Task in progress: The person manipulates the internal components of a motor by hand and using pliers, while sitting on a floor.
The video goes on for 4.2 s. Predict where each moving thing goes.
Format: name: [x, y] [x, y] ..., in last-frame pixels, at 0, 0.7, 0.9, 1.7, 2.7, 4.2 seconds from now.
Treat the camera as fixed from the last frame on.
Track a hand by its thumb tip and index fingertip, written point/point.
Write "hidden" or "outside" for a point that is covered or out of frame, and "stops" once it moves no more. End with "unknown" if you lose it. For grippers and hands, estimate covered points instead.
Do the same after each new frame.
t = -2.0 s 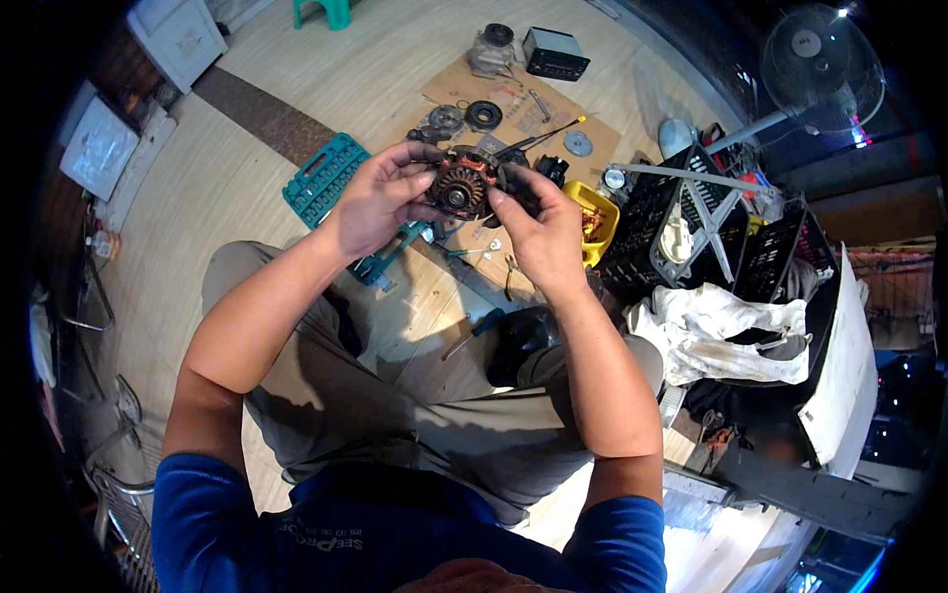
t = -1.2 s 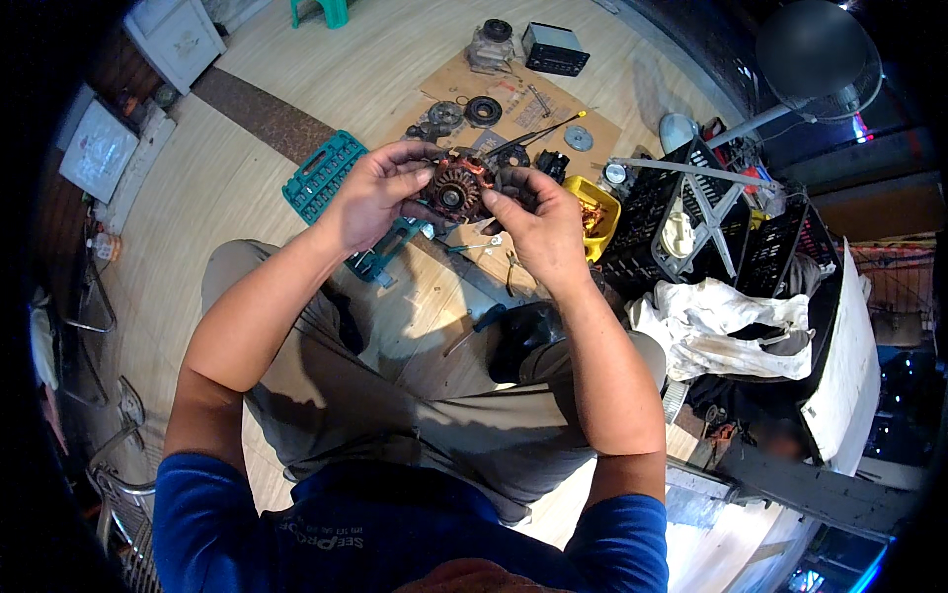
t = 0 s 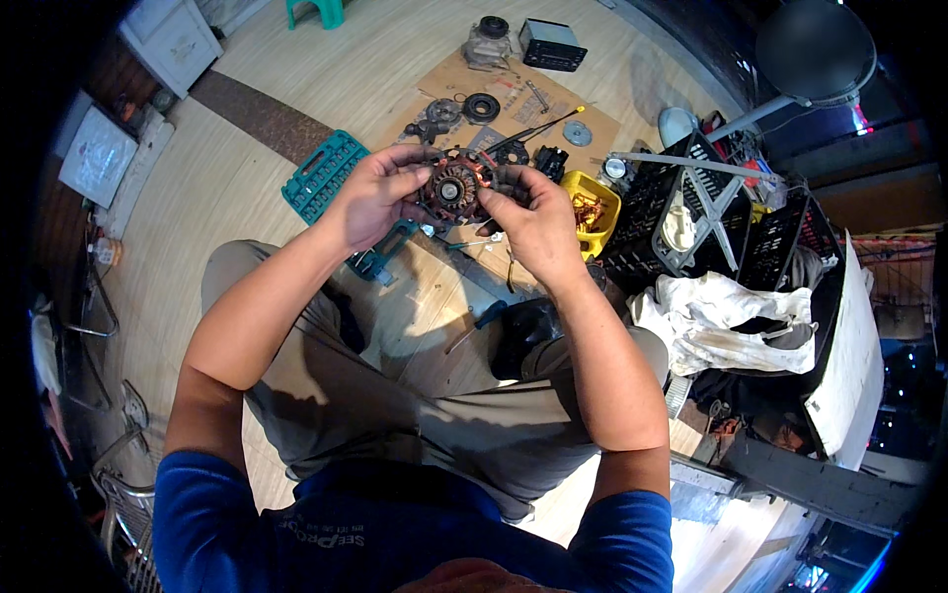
left hand: [427, 168]/[442, 157] [428, 177]/[441, 148] [429, 180]/[440, 147] [439, 188]/[444, 136] [409, 145]/[444, 142] [424, 164]/[438, 137]
right hand: [481, 191]/[482, 182] [481, 190]/[482, 175] [483, 190]/[483, 172] [474, 194]/[477, 172] [534, 157]/[486, 166] [522, 160]/[480, 166]

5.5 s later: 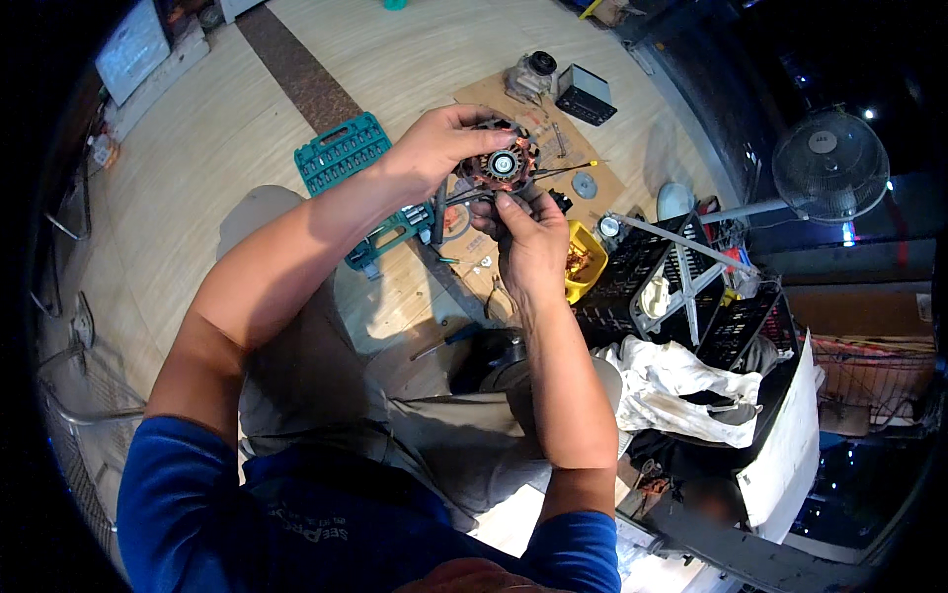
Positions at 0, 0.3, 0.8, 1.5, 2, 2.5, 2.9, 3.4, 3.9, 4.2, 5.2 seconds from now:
round motor assembly with copper windings: [499, 157] [505, 147] [512, 145] [515, 148] [511, 146] [508, 151] [472, 136] [436, 128] [431, 123] [427, 116] [462, 122]
yellow-handled pliers: [496, 295] [496, 295] [496, 295] [496, 295] [496, 295] [496, 295] [496, 295] [496, 295] [495, 285] [485, 288] [452, 192]
left hand: [509, 136]/[515, 131] [514, 120]/[520, 129] [523, 109]/[531, 124] [523, 119]/[532, 122] [514, 117]/[527, 121] [500, 123]/[516, 127] [458, 111]/[473, 110] [424, 105]/[443, 106] [423, 99]/[441, 104] [425, 91]/[444, 94] [452, 98]/[467, 95]
right hand: [503, 194]/[504, 179] [507, 182]/[508, 170] [514, 177]/[516, 166] [518, 175]/[517, 165] [513, 176]/[517, 168] [517, 176]/[514, 174] [490, 241]/[506, 240] [478, 305]/[510, 301] [494, 303]/[510, 303] [486, 302]/[507, 305] [489, 208]/[451, 218]

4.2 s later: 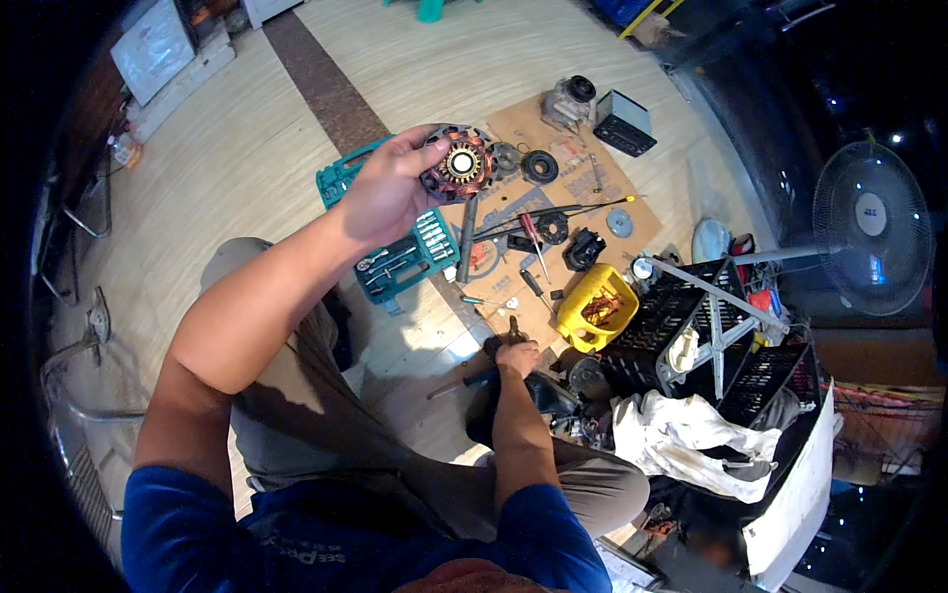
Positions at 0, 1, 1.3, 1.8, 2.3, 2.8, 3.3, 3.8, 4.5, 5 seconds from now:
round motor assembly with copper windings: [458, 165] [498, 177] [506, 181] [507, 190] [505, 192] [507, 200] [494, 192] [485, 170] [501, 183] [516, 197]
yellow-handled pliers: [514, 332] [467, 315] [487, 303] [499, 296] [505, 290] [506, 288] [496, 270] [486, 328] [481, 350] [481, 350]
left hand: [456, 135]/[480, 137] [487, 148]/[506, 142] [494, 155]/[512, 147] [501, 166]/[519, 153] [503, 174]/[522, 159] [508, 190]/[523, 167] [484, 166]/[508, 157] [471, 143]/[497, 141] [485, 148]/[510, 145] [503, 172]/[525, 159]
right hand: [514, 341]/[535, 346] [522, 288]/[479, 290] [531, 284]/[488, 292] [535, 282]/[493, 292] [537, 278]/[494, 297] [530, 276]/[492, 310] [506, 277]/[471, 294] [475, 330]/[494, 339] [526, 236]/[537, 222] [525, 232]/[532, 227]

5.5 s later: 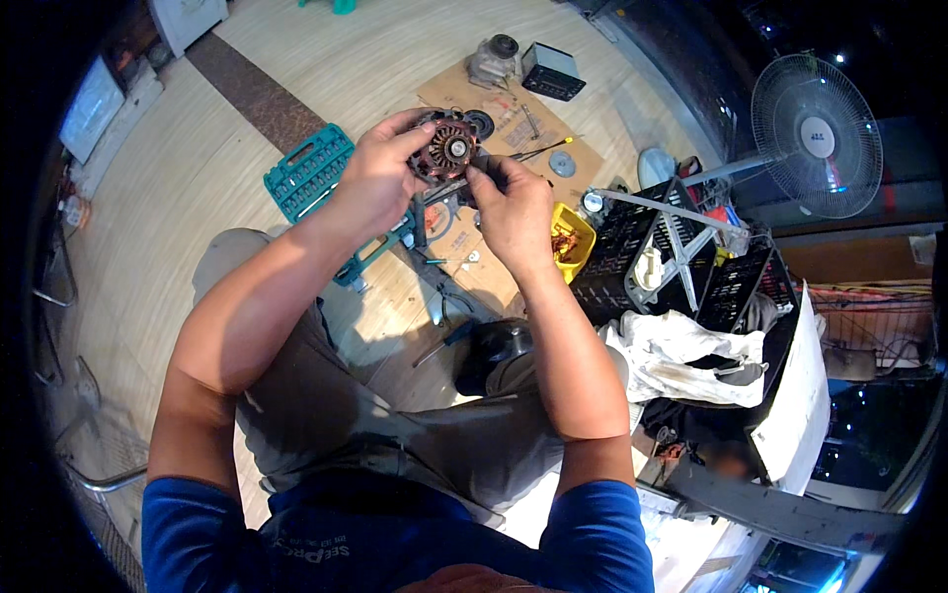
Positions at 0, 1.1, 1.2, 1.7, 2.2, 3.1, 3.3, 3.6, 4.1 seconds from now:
round motor assembly with copper windings: [446, 147] [441, 151] [440, 152] [438, 162] [440, 166] [440, 165] [441, 165] [443, 159] [444, 153]
left hand: [431, 123]/[443, 114] [419, 121]/[448, 123] [422, 123]/[450, 127] [430, 129]/[450, 136] [432, 133]/[454, 139] [434, 133]/[456, 140] [434, 131]/[456, 138] [431, 132]/[451, 133] [424, 124]/[451, 121]
right hand: [471, 176]/[480, 172] [464, 184]/[465, 166] [464, 186]/[464, 167] [460, 198]/[461, 179] [457, 201]/[464, 184] [473, 195]/[481, 178] [476, 195]/[484, 178] [482, 193]/[490, 179] [481, 190]/[492, 173]

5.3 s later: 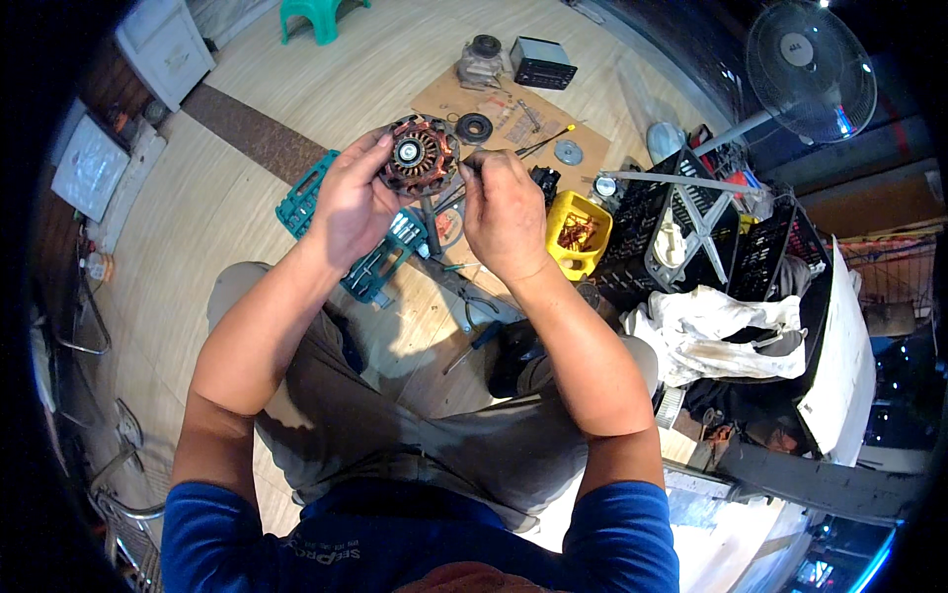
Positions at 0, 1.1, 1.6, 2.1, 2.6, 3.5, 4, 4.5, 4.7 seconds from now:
round motor assembly with copper windings: [416, 157] [416, 163] [404, 163] [399, 167] [408, 168] [398, 157] [367, 153] stops
left hand: [383, 135]/[419, 129] [390, 145]/[420, 137] [376, 140]/[409, 133] [373, 140]/[406, 135] [381, 143]/[415, 139] [371, 138]/[399, 134] [343, 143]/[373, 138] [325, 140]/[355, 132] [334, 138]/[359, 135]
right hand: [468, 178]/[474, 164] [454, 184]/[454, 168] [474, 170]/[482, 158] [465, 179]/[471, 164] [449, 195]/[454, 177] [501, 214]/[514, 212] [483, 332]/[490, 334] [478, 304]/[489, 294] [473, 307]/[480, 308]

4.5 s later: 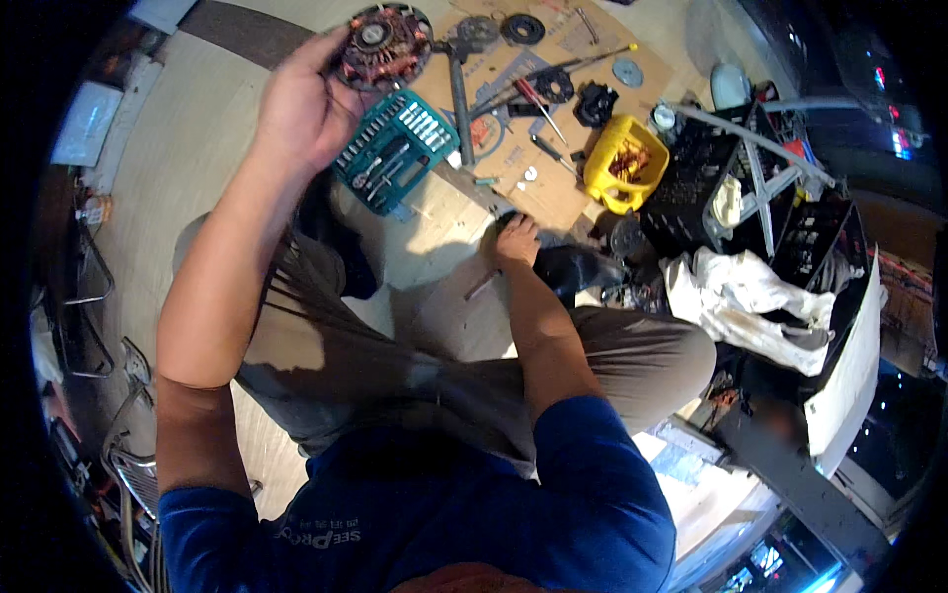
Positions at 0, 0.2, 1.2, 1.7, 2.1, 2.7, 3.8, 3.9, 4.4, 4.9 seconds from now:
round motor assembly with copper windings: [382, 47] [383, 50] [424, 25] [446, 33] [453, 37] [451, 40] [430, 44] stops
yellow-handled pliers: [507, 225] [499, 223] [448, 115] [423, 176] [447, 173] [480, 174] [475, 196] [467, 200] [476, 180] [504, 181]
left hand: [332, 34]/[375, 23] [344, 32]/[380, 26] [374, 1]/outside [401, 5]/outside [409, 9]/[449, 1] [407, 13]/outside [379, 14]/[416, 2] [382, 16]/[420, 2] [394, 22]/[432, 6] [385, 19]/[426, 6]
right hand: [509, 223]/[522, 214] [503, 226]/[510, 226] [555, 90]/[493, 107] [507, 114]/[470, 141] [505, 114]/[470, 142] [508, 112]/[465, 145] [487, 139]/[499, 140] [472, 146]/[456, 174] [492, 125]/[448, 148] [503, 127]/[464, 156]

